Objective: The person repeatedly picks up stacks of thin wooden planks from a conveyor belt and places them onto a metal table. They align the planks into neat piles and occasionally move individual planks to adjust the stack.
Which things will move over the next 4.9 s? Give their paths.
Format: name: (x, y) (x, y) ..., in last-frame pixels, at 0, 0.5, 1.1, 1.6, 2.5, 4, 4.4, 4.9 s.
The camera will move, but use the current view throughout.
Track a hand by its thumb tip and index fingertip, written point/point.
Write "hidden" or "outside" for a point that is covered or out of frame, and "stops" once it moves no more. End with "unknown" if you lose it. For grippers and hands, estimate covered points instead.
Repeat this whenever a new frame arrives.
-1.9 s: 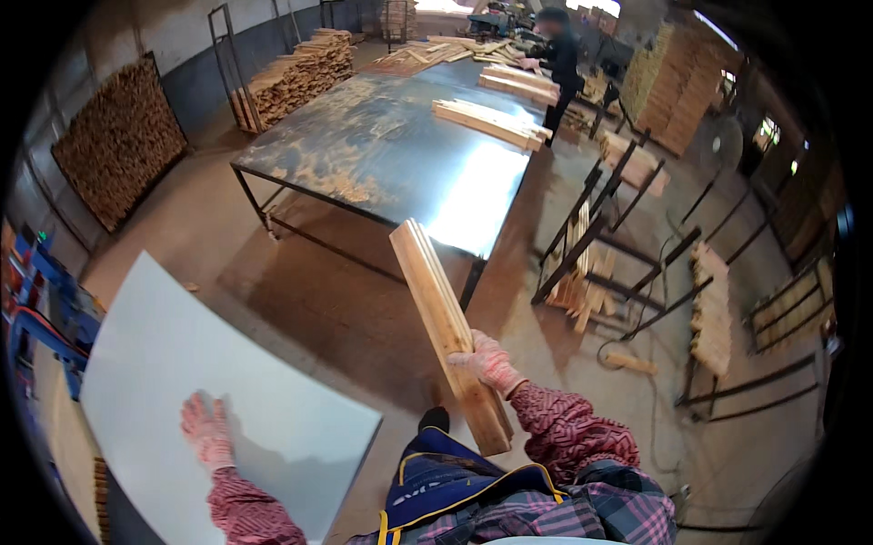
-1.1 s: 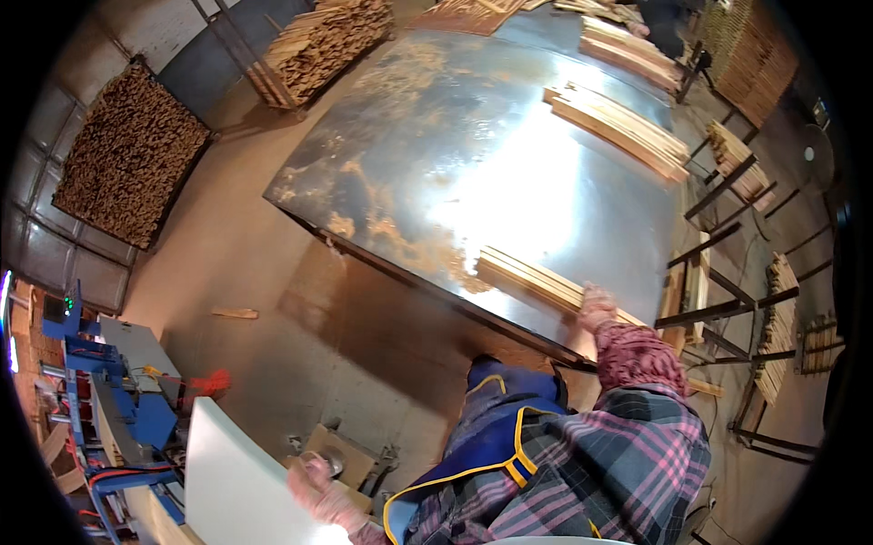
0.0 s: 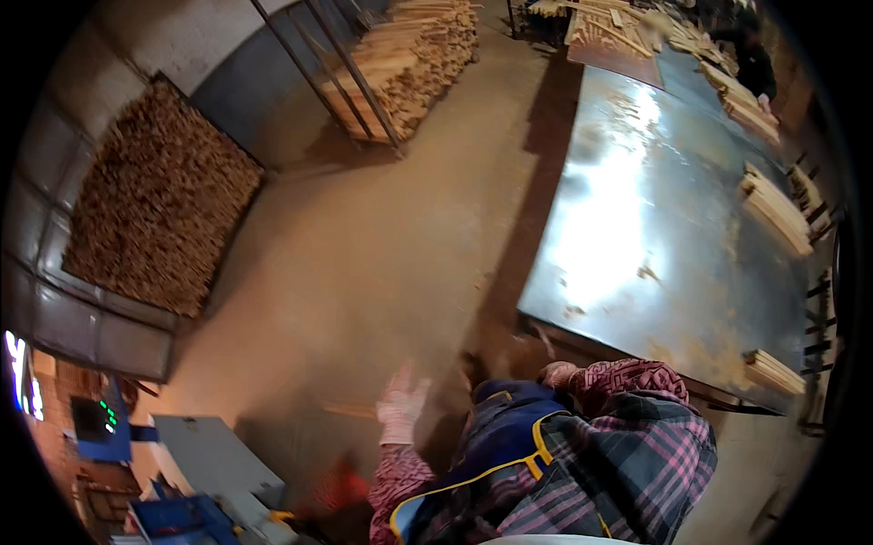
pale wooden plank: hidden (622, 18) (622, 18) (622, 18) (622, 18) (603, 8) (603, 8) (598, 27)
pale wooden plank: hidden hidden (587, 5) (587, 5) (587, 5) (598, 8) (607, 17) (613, 13)
pinkish wooden plank: hidden hidden (594, 10) (594, 10) (594, 10) (603, 14) (610, 21) (617, 16)
left hand: (431, 388)/(414, 372) (375, 311)/(373, 312) (435, 94)/(439, 95) (433, 105)/(432, 107) (535, 13)/(534, 16) outside (574, 6)/(587, 5) (595, 0)/(596, 10)
right hand: (550, 388)/(553, 385) (419, 217)/(423, 214) (546, 165)/(544, 166) (523, 58)/(528, 63) (595, 16)/(603, 20) outside/(588, 4) outside/(588, 5) (578, 12)/(579, 17)

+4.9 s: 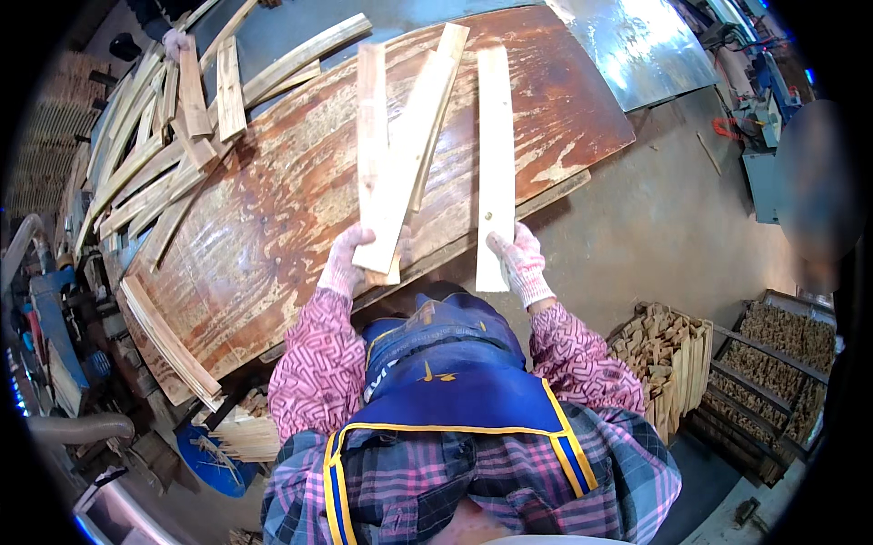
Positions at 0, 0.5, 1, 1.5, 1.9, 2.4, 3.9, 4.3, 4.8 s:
pale wooden plank: (495, 163) (546, 182) (545, 187) (534, 134) (468, 96) stops
yellowish wooden plank: (434, 136) (434, 136) (434, 136) (438, 79) hidden hidden hidden hidden hidden
pale wooden plank: (413, 143) (429, 105) (373, 103) (424, 87) (194, 166) (137, 327) (126, 337) stops
pinkish wooden plank: (372, 150) (383, 123) (393, 145) (431, 109) hidden hidden hidden hidden hidden
pale wooden plank: hidden hidden hidden hidden (174, 163) (174, 163) (147, 269) (174, 276) (130, 251)
tan wooden plank: hidden hidden hidden hidden hidden (128, 162) (180, 205) (200, 276) (167, 261)
yellowish wooden plank: hidden hidden hidden hidden hidden (124, 133) (124, 133) (182, 110) (187, 178)
pinkish wooden plank: hidden hidden hidden hidden (183, 185) (183, 185) (183, 185) (183, 185) (219, 155)
left hand: (372, 235)/(394, 221) (407, 193)/(375, 156) (381, 192)/(356, 163) (462, 168)/(427, 141) (248, 255)/(212, 236) (163, 363)/(157, 355) (199, 286)/(199, 276) (235, 309)/(211, 304) (220, 218)/(225, 207)
right hand: (489, 236)/(495, 226) (545, 234)/(508, 227) (566, 229)/(527, 226) (501, 215)/(503, 204) (347, 300)/(325, 262) (248, 330)/(252, 301) (242, 199)/(230, 169) (228, 166)/(228, 127) (277, 124)/(262, 101)

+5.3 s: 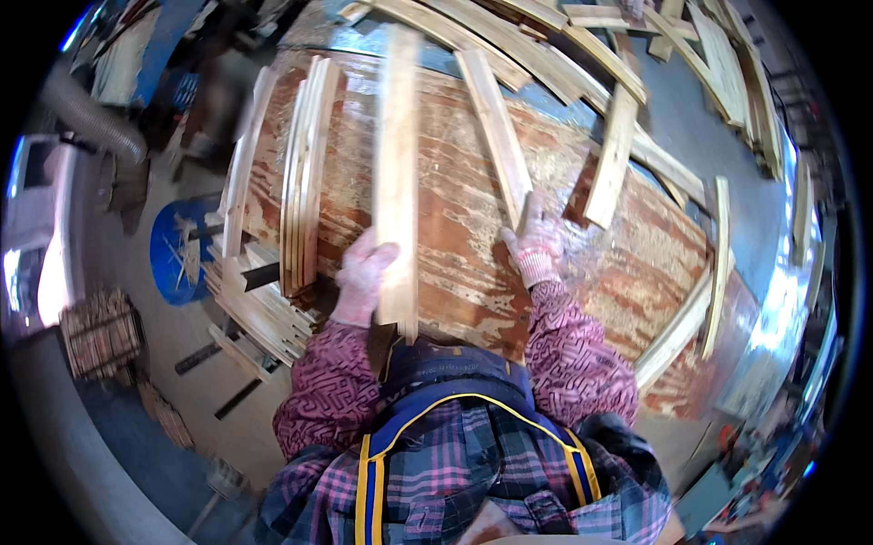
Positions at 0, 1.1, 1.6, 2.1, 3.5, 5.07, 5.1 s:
yellowish wooden plank: (397, 184) (338, 206) stops
pinkish wooden plank: (494, 136) (455, 177) (455, 177) (455, 177) hidden hidden hidden
pale wooden plank: (614, 150) (559, 219) (518, 221) (436, 180) (437, 180) hidden hidden
light wooden plank: hidden (604, 81) (564, 45) (611, 104) (611, 104) hidden hidden
light wooden plank: (655, 157) (655, 157) (655, 157) (655, 157) (521, 169) (429, 178) (429, 178)
pinkish wooden plank: hidden (498, 36) (498, 36) (498, 36) (498, 36) (522, 153) (512, 175)
left hand: (393, 250)/(393, 227) (531, 256)/(516, 231) (485, 299)/(478, 285) (438, 266)/(405, 231) (506, 252)/(471, 195) (491, 245)/(473, 222) (500, 242)/(484, 223)
right hand: (506, 232)/(536, 194) (554, 280)/(543, 271) (599, 124)/(602, 120) (476, 245)/(478, 235) (501, 290)/(500, 259) (543, 239)/(541, 246) (539, 246)/(538, 249)

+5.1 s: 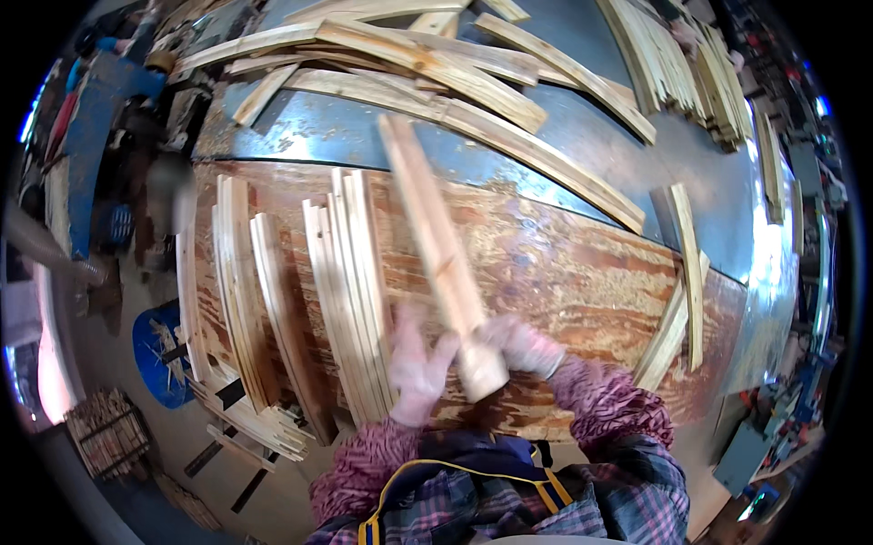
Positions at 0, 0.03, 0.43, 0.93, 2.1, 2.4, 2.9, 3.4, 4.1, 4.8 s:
pinkish wooden plank: (439, 252) (436, 272) (394, 279) (390, 283) hidden hidden hidden hidden hidden hidden
tan wooden plank: (546, 161) (546, 161) (520, 141) (464, 245) (381, 248) hidden hidden hidden hidden hidden
knotty wooden plank: (430, 68) (430, 68) (430, 68) (504, 97) (398, 227) (398, 227) hidden hidden hidden hidden
tan wooden plank: hidden hidden hidden hidden (447, 180) (439, 205) (405, 190) (405, 190) hidden hidden
light wooden plank: hidden hidden hidden hidden (366, 47) (401, 55) (446, 199) (407, 225) (407, 225) hidden
tan wooden plank: hidden hidden hidden hidden (487, 59) (487, 59) (487, 59) (466, 199) (421, 223) (421, 223)
reddish wooden plank: hidden hidden hidden hidden hidden hidden hidden hidden (356, 39) (406, 61)
light wooden plank: hidden hidden hidden hidden hidden (518, 26) (518, 26) (518, 26) (545, 31) (521, 25)
left hand: (431, 341)/(410, 321) (440, 337)/(422, 319) (433, 363)/(410, 328) (458, 340)/(451, 319) (483, 260)/(475, 245) (449, 301)/(437, 282) (464, 282)/(451, 272) (490, 232)/(480, 222) (493, 305)/(473, 269) (449, 331)/(431, 293)
right hand: (479, 333)/(481, 337) (479, 338)/(480, 337) (591, 203)/(588, 175) (559, 182)/(568, 155) (555, 239)/(551, 218) (491, 113)/(485, 78) (510, 121)/(513, 87) (527, 217)/(520, 182) (523, 64)/(531, 31) (490, 108)/(505, 73)

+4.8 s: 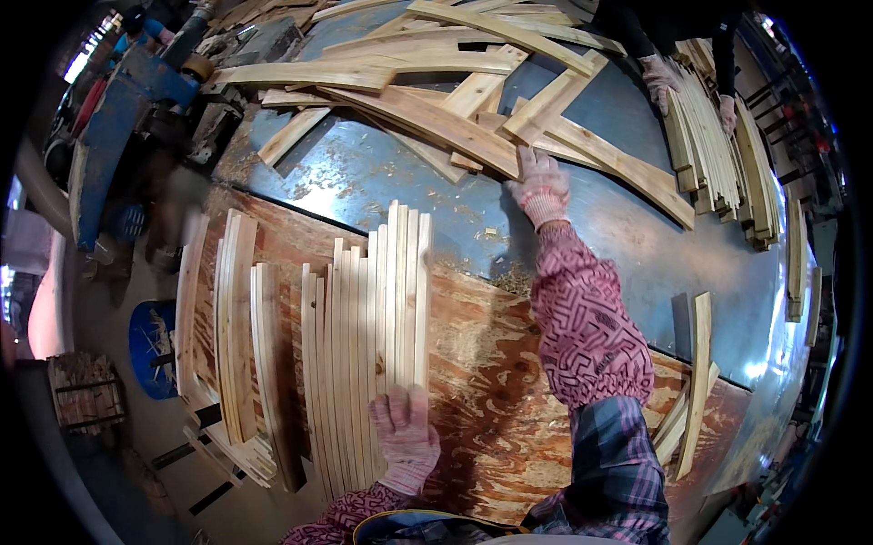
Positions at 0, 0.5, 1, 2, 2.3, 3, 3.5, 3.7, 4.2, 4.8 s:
reddish wooden plank: (423, 125) (456, 290) (433, 280) (433, 280) hidden hidden hidden hidden hidden hidden
light wooden plank: (552, 98) (552, 98) (545, 257) (539, 389) (475, 381) (428, 337) hidden hidden hidden hidden
tan wooden plank: hidden (404, 67) (404, 67) (460, 181) (400, 316) (455, 329) (461, 319) (461, 319) hidden hidden
pinkish wooden plank: hidden hidden hidden (494, 166) (494, 166) (460, 168) (469, 341) (475, 326) stops
tan wooden plank: hidden hidden hidden hidden hidden hidden (355, 98) (441, 109) (523, 335) (495, 323)
yellowish wooden plank: hidden hidden hidden hidden hidden (496, 108) (496, 108) (496, 108) (575, 341) (551, 400)
left hand: (429, 422)/(414, 386) (467, 381)/(446, 351) (550, 306)/(521, 278) (378, 228)/(366, 182) (370, 377)/(353, 336) (466, 432)/(460, 401) (485, 409)/(479, 371) (484, 411)/(484, 377) (530, 414)/(508, 361) (520, 391)/(502, 348)
right hand: (507, 186)/(527, 148) (538, 164)/(528, 189) (535, 357)/(530, 332) (559, 395)/(524, 387) (459, 419)/(482, 386) (551, 252)/(547, 211) (546, 216)/(536, 227) (579, 131)/(569, 134) (548, 412)/(548, 396) (557, 435)/(552, 422)

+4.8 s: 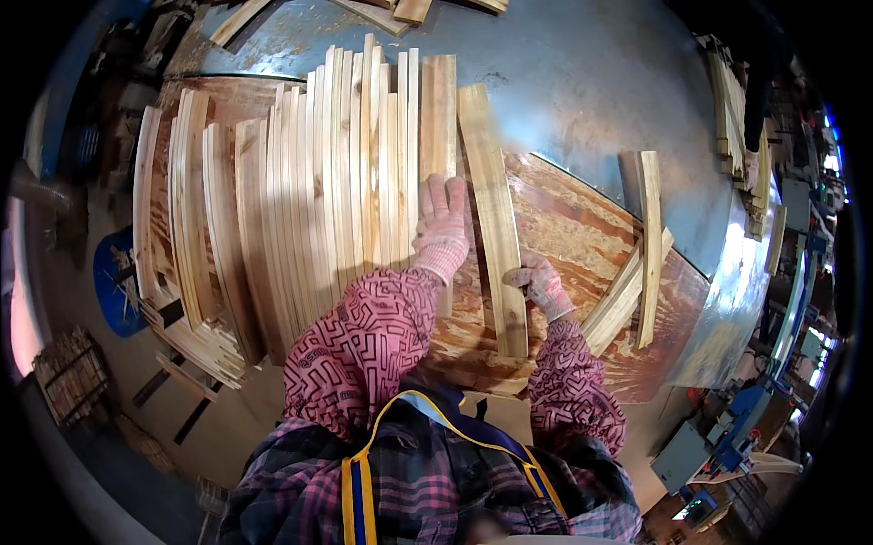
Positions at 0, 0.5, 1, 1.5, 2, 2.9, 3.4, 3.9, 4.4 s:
tan wooden plank: (438, 157) (421, 214) (421, 214) (421, 214) (421, 214) hidden hidden hidden hidden
yellowish wooden plank: (495, 218) (458, 172) (247, 205) (254, 219) (255, 225) hidden hidden hidden hidden
long wooden plank: hidden hidden outside outside (516, 132) (431, 199) stops
pinkish wooden plank: hidden (529, 13) (529, 13) (488, 33) (551, 56) (533, 179) (513, 218) (382, 124) (342, 138)
brownish wooden plank: hidden hidden hidden hidden outside outside outside (412, 12) (463, 69)
left hand: (465, 224)/(446, 179) (443, 189)/(442, 144) (252, 213)/(232, 212) (246, 217)/(246, 209) (521, 286)/(496, 203) (443, 178)/(420, 135) (411, 206)/(399, 169) (370, 179)/(371, 155) (300, 161)/(371, 148)
right hand: (508, 276)/(502, 263) (463, 253)/(473, 225) (565, 123)/(594, 108) (503, 45)/(490, 40) (531, 101)/(518, 89) (531, 256)/(533, 250) (490, 296)/(497, 276) (477, 106)/(506, 68) (547, 168)/(571, 133)

